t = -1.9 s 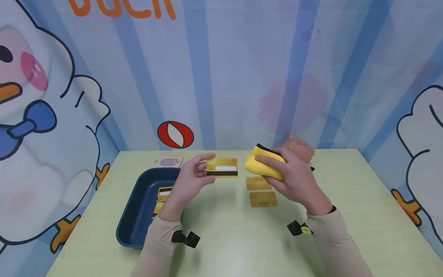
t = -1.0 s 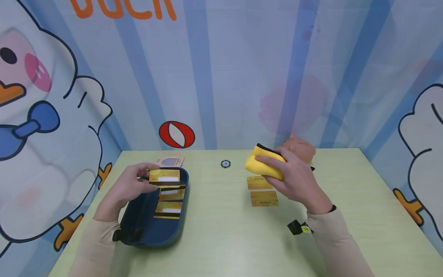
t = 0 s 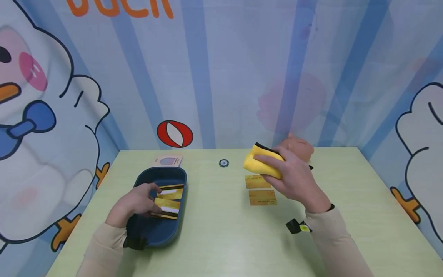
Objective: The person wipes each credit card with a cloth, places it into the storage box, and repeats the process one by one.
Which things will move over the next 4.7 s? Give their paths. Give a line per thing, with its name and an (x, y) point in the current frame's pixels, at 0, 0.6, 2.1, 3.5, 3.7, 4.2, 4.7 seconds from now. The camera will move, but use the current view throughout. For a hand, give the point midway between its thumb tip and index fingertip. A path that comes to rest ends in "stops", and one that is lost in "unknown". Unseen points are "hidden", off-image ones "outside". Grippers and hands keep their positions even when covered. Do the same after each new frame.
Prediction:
gold credit card: (262, 198) (262, 198) (262, 198) (263, 202) (262, 202) (258, 201) (248, 177)
left hand: (166, 197) (166, 197) (236, 182) (252, 196) (251, 196) (247, 192) (240, 167)

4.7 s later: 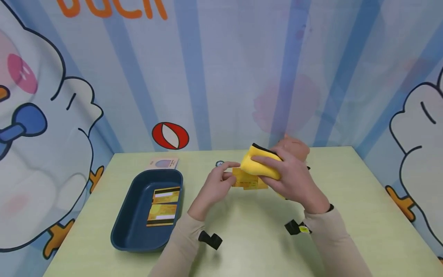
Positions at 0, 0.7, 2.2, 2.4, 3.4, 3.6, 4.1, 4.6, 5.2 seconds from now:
yellow cloth with black trim: (260, 162) (243, 173) (250, 169) (252, 168) (260, 164) stops
gold credit card: (245, 178) hidden (229, 168) (230, 168) (229, 166) (229, 167) (230, 170) (232, 171) (232, 167)
left hand: (237, 168) (238, 169) (230, 164) (229, 163) (223, 161) (223, 161) (225, 166) (225, 167) (229, 166)
right hand: (253, 166) (237, 176) (243, 173) (246, 172) (254, 168) stops

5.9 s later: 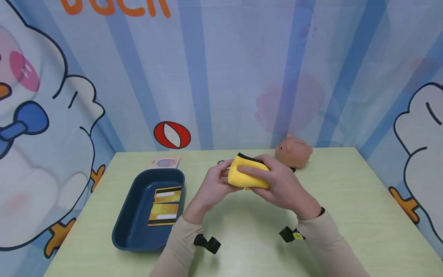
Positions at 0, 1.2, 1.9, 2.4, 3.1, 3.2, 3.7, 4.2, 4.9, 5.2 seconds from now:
yellow cloth with black trim: (248, 172) (252, 170) (258, 169) (256, 169) stops
gold credit card: hidden (230, 169) (230, 168) (221, 167) (183, 175) (176, 177) (159, 194) (156, 225) (152, 236) (156, 235)
left hand: (240, 169) (234, 165) (226, 163) (215, 163) (180, 167) (175, 167) (160, 186) (156, 208) (156, 218) (157, 219)
right hand: (242, 176) (244, 175) (251, 171) (248, 173) (246, 174) stops

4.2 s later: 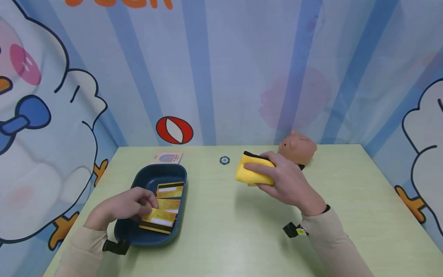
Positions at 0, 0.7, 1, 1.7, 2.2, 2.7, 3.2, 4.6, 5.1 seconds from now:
yellow cloth with black trim: (255, 170) (256, 169) (257, 168) (264, 162) (268, 159) stops
gold credit card: (158, 221) (154, 232) stops
gold credit card: (253, 185) (253, 185) (253, 185) (253, 185) (253, 185) (253, 185) (265, 181) (261, 182) (261, 182)
left hand: (158, 204) (158, 213) (159, 214) (194, 197) (237, 196) (245, 180) (249, 175) stops
right hand: (246, 174) (247, 173) (248, 173) (257, 166) (260, 163) stops

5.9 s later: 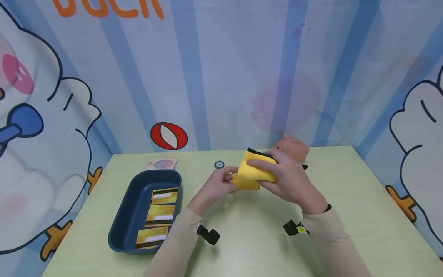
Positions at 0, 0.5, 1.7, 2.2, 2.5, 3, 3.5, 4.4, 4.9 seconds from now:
yellow cloth with black trim: (258, 166) (244, 175) (247, 175) (254, 172) (258, 171) (260, 170) (263, 165) stops
gold credit card: (246, 182) hidden (225, 173) (228, 171) (227, 171) (228, 172) (230, 171) stops
left hand: (238, 175) (240, 177) (231, 169) (225, 167) (223, 166) (224, 167) (222, 165) (225, 169) (225, 168)
right hand: (250, 170) (239, 179) (241, 178) (247, 177) (251, 175) (253, 174) (255, 171) stops

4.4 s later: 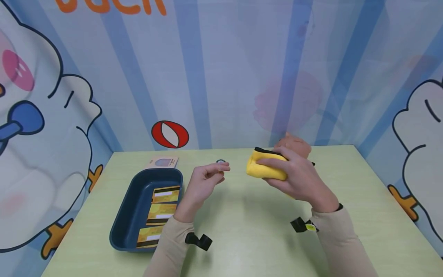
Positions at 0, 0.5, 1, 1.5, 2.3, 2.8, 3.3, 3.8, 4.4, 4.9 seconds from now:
yellow cloth with black trim: (266, 164) (265, 164) (265, 164) (255, 169) (243, 175) (243, 175) (247, 174) (252, 171) (257, 167) (260, 166)
gold credit card: (234, 171) (234, 171) (235, 171) (233, 172) hidden hidden (225, 175) (229, 172) (226, 172) (215, 168)
left hand: (227, 168) (227, 167) (229, 169) (230, 167) (240, 173) (237, 172) (233, 169) (232, 168) (226, 166) (212, 164)
right hand: (258, 170) (257, 169) (256, 170) (248, 174) (236, 180) (237, 180) (241, 178) (246, 175) (250, 172) (252, 170)

